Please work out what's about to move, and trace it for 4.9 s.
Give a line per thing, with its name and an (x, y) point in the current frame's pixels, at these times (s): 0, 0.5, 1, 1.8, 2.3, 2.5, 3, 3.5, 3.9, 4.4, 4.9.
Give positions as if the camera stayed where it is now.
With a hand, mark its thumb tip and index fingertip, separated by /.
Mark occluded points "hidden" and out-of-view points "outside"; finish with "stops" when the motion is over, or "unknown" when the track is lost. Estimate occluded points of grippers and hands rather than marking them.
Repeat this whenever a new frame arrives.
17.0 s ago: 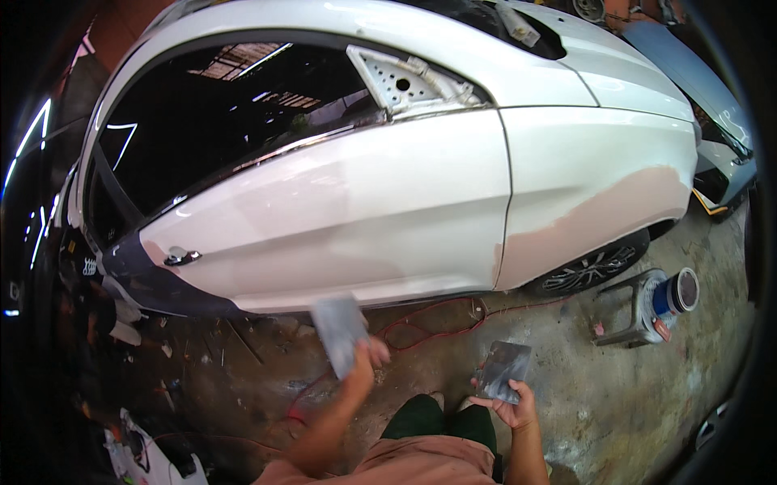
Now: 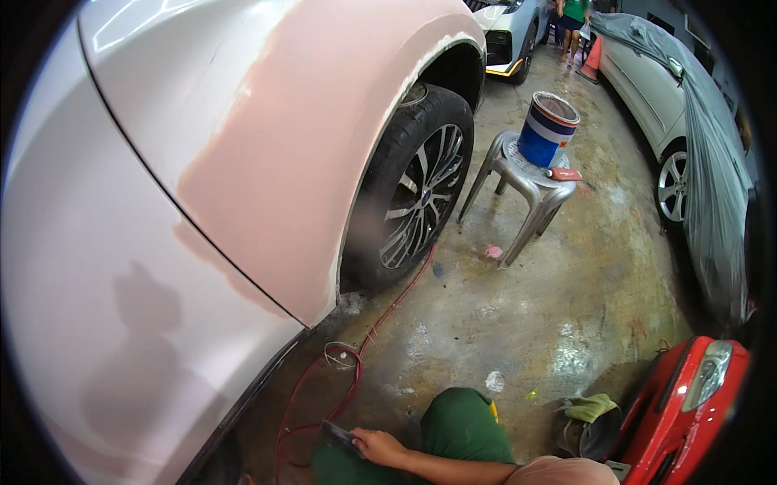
light gray metal putty spreader: hidden hidden hidden (41, 367) outside outside outside outside outside outside outside
dark metal putty spreader: (342, 438) (406, 469) (494, 462) (633, 409) (637, 229) (619, 110) outside outside outside hidden outside
right hand: (355, 442)/(351, 433) (422, 473)/(420, 463) (604, 444)/(596, 452) (642, 365)/(620, 384) (639, 215)/(626, 236) (613, 98)/(587, 106) outside outside unknown

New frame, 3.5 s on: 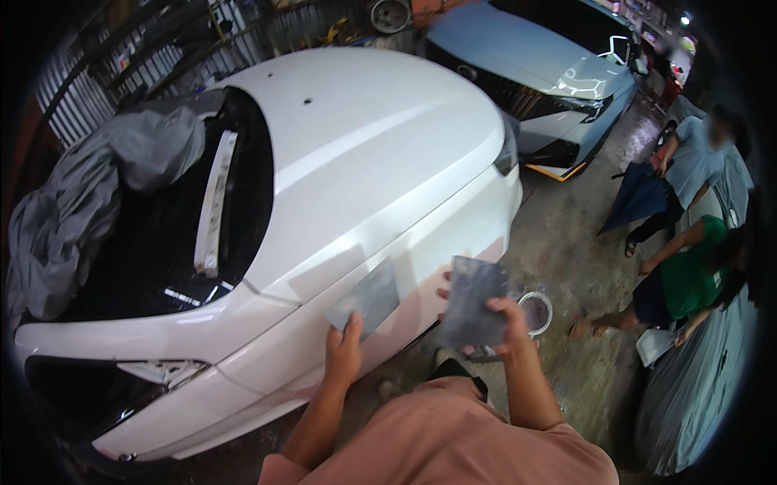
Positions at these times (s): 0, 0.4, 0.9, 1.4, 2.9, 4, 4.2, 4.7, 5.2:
light gray metal putty spreader: (365, 301) (388, 248) (402, 233) (402, 231) (456, 234) (498, 334) (507, 352) (571, 414) (657, 405)
dark metal putty spreader: (475, 303) (410, 284) (424, 305) (427, 288) (483, 267) (490, 384) (481, 418) (618, 415) (652, 431)
left hand: (352, 318)/(357, 311) (409, 295)/(394, 269) (439, 285)/(412, 243) (435, 270)/(404, 241) (476, 282)/(451, 248) (484, 377)/(491, 336) (503, 391)/(518, 351) (565, 425)/(589, 395) (643, 424)/(662, 399)
right hand: (493, 302)/(461, 276) (438, 297)/(415, 265) (440, 301)/(421, 275) (442, 290)/(428, 252) (484, 284)/(482, 241) (488, 396)/(499, 363) (486, 426)/(489, 399) (604, 424)/(627, 403) (650, 432)/(666, 419)

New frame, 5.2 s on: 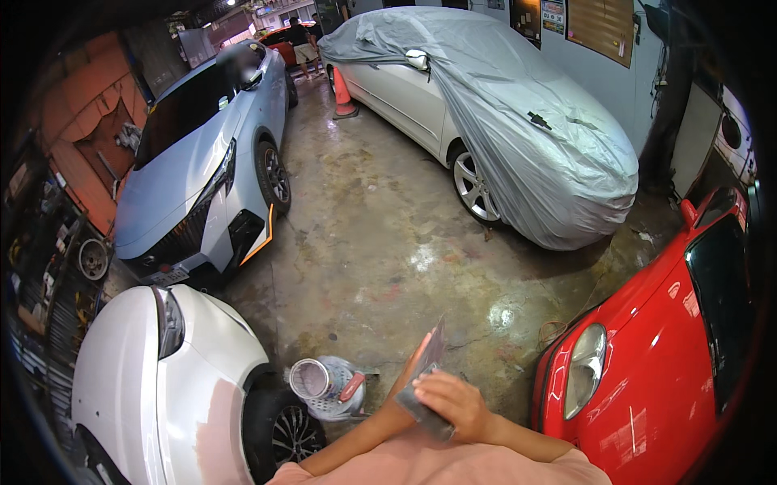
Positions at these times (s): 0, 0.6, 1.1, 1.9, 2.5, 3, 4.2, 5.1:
light gray metal putty spreader: (429, 355) (446, 258) (422, 218) (390, 139) (398, 106) (396, 107) (367, 99) (356, 85)
dark metal putty spreader: (425, 411) (447, 276) (435, 179) (409, 127) (419, 126) (403, 94) (357, 83) (365, 75)
left hand: (437, 388)/(427, 343) (447, 291)/(446, 251) (417, 221)/(420, 206) (390, 140)/(390, 139) (399, 108)/(398, 111) (399, 108)/(397, 115) (373, 96)/(371, 101) (369, 87)/(355, 85)
right hand: (437, 404)/(427, 383) (450, 275)/(446, 253) (431, 180)/(430, 174) (409, 117)/(414, 117) (417, 118)/(414, 124) (402, 90)/(401, 95) (363, 80)/(358, 82) (367, 76)/(360, 73)

